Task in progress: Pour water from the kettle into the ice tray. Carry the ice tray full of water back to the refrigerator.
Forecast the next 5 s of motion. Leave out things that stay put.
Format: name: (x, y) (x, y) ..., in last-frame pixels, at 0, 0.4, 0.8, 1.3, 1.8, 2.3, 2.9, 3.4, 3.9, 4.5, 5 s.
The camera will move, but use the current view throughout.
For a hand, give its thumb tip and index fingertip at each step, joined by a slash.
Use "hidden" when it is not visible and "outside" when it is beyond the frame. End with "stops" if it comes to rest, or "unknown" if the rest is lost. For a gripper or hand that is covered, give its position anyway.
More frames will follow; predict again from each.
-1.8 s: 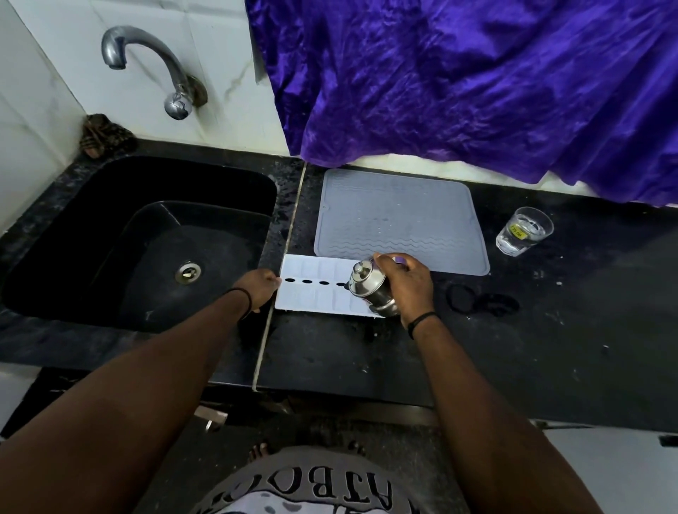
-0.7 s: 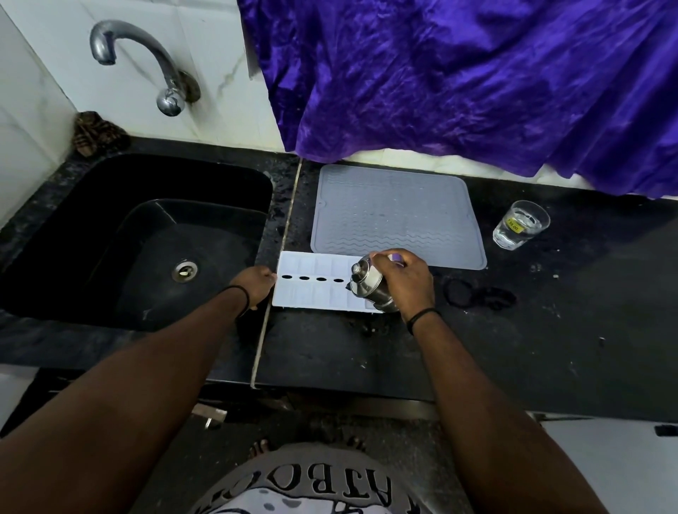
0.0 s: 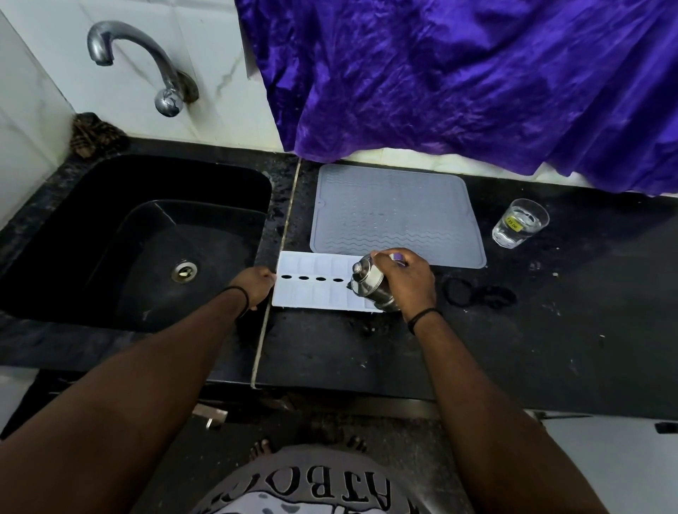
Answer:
small steel kettle: (374, 282) (392, 283) (400, 287) (397, 286) (395, 285) (394, 284) (407, 289) (409, 285) (426, 284) (439, 291) (444, 284)
left hand: (273, 277)/(275, 284) (272, 272)/(271, 284) (273, 271)/(271, 279) (273, 270)/(270, 279) (273, 270)/(271, 280) (274, 270)/(271, 281) (273, 271)/(270, 280) (273, 270)/(269, 280) (330, 244)/(312, 241) (453, 309)/(438, 273) (465, 304)/(445, 269)
right hand: (374, 252)/(377, 254) (395, 255)/(399, 262) (402, 258)/(404, 263) (396, 256)/(399, 259) (394, 255)/(397, 259) (394, 254)/(397, 257) (411, 256)/(412, 262) (419, 259)/(417, 262) (450, 263)/(437, 264) (464, 265)/(446, 273) (469, 261)/(450, 271)

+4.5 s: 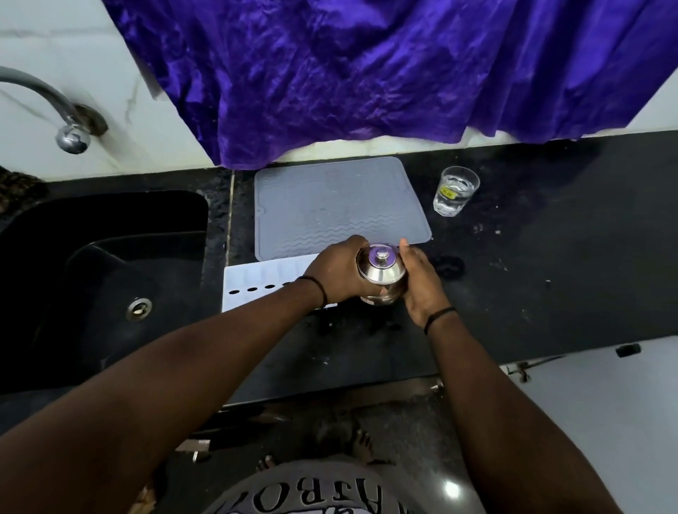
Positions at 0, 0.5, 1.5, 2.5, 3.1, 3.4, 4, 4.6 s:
white ice cube tray: (275, 284) (275, 284) (275, 284) (274, 286) (273, 289) (270, 288) (264, 282) (262, 279)
left hand: (390, 288)/(373, 255) (404, 280)/(382, 250) (249, 217)/(251, 236) (219, 281)/(222, 288) (217, 284)/(221, 291) (214, 283)/(218, 291) (203, 282)/(208, 288) (201, 281)/(205, 286)
right hand: (398, 242)/(387, 253) (404, 237)/(391, 251) (345, 228)/(341, 233) (328, 272)/(331, 268) (329, 270)/(327, 273) (326, 267)/(321, 272) (316, 252)/(318, 259) (314, 246)/(304, 250)

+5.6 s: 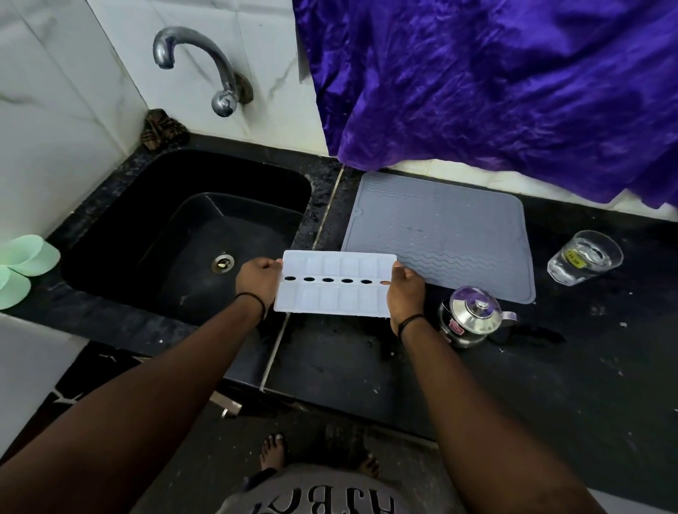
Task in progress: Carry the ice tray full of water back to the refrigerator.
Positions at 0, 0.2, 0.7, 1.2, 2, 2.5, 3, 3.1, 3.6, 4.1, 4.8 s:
white ice cube tray: (336, 282) (330, 278) (299, 271) (241, 289) outside outside outside outside outside outside outside
left hand: (278, 260)/(279, 276) (269, 261)/(273, 276) (228, 254)/(248, 270) (156, 283)/(184, 296) outside outside outside outside outside unknown
right hand: (395, 263)/(381, 277) (389, 259)/(375, 271) (359, 244)/(347, 257) (299, 246)/(290, 262) (73, 322)/(59, 346) outside outside outside outside outside outside

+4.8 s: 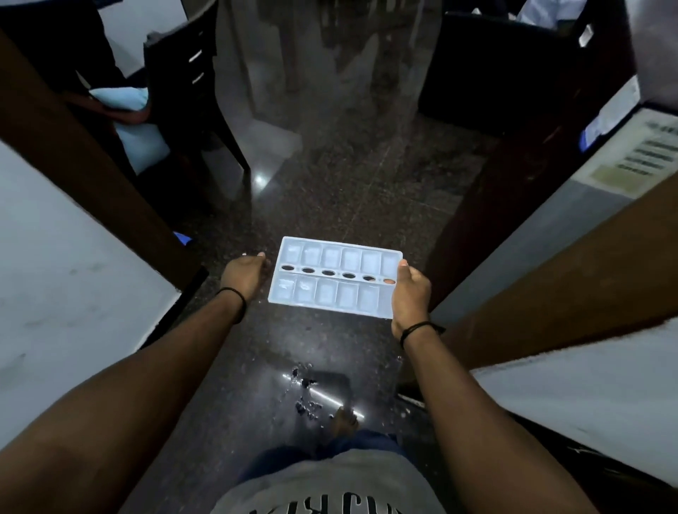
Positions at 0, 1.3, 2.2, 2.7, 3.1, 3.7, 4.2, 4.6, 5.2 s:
white ice cube tray: (338, 276) (358, 125) (424, 73) (466, 57) (510, 57) (565, 60) (606, 77) (644, 89) (675, 91)
left hand: (262, 252)/(271, 267) (320, 107)/(319, 107) (400, 52)/(399, 53) (450, 38)/(449, 36) (499, 40)/(497, 39) (563, 44)/(563, 41) (617, 62)/(617, 58) (662, 77)/(661, 74) outside
right hand: (401, 263)/(384, 268) (405, 130)/(393, 130) (462, 84)/(452, 81) (498, 72)/(488, 68) (537, 73)/(528, 67) (581, 75)/(576, 74) (612, 93)/(608, 95) (644, 105)/(644, 103) (656, 98)/(659, 96)

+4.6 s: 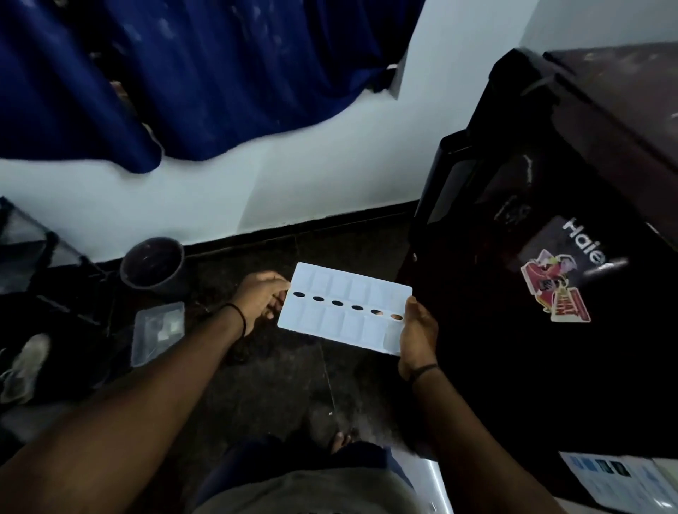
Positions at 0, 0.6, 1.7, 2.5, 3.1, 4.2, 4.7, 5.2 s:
white ice cube tray: (345, 306) (341, 268) (341, 230) (337, 209) (342, 197) (328, 186) (320, 191) (319, 207)
maroon refrigerator door: (540, 307) (540, 307) (540, 307) (540, 307) (540, 307) (514, 318) (459, 332) (427, 369)
left hand: (287, 288)/(289, 292) (303, 228)/(299, 233) (326, 179)/(334, 205) (325, 157)/(330, 173) (327, 144)/(334, 158) (316, 136)/(323, 152) (311, 140)/(317, 155) (309, 151)/(316, 168)
right hand: (410, 300)/(397, 301) (400, 288)/(385, 285) (391, 254)/(375, 253) (374, 232)/(362, 231) (442, 161)/(457, 164) (412, 162)/(436, 177) (348, 199)/(358, 215) (296, 270)/(314, 291)

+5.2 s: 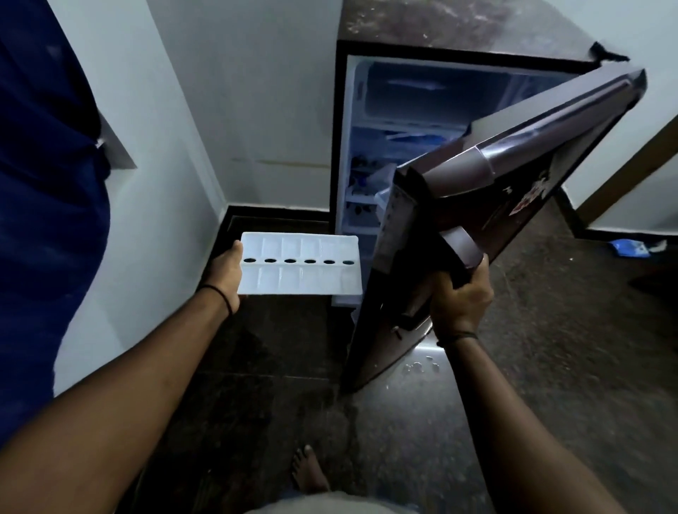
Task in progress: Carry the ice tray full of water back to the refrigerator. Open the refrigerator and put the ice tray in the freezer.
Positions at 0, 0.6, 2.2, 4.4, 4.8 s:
white ice cube tray: (300, 263) (332, 285) (402, 188) hidden hidden
maroon refrigerator door: (493, 228) (538, 265) (496, 270) stops
left hand: (241, 239)/(248, 248) (272, 257)/(276, 264) (358, 172)/(364, 174) unknown
right hand: (443, 262)/(457, 258) (463, 382)/(457, 391) (452, 191)/(448, 183) unknown

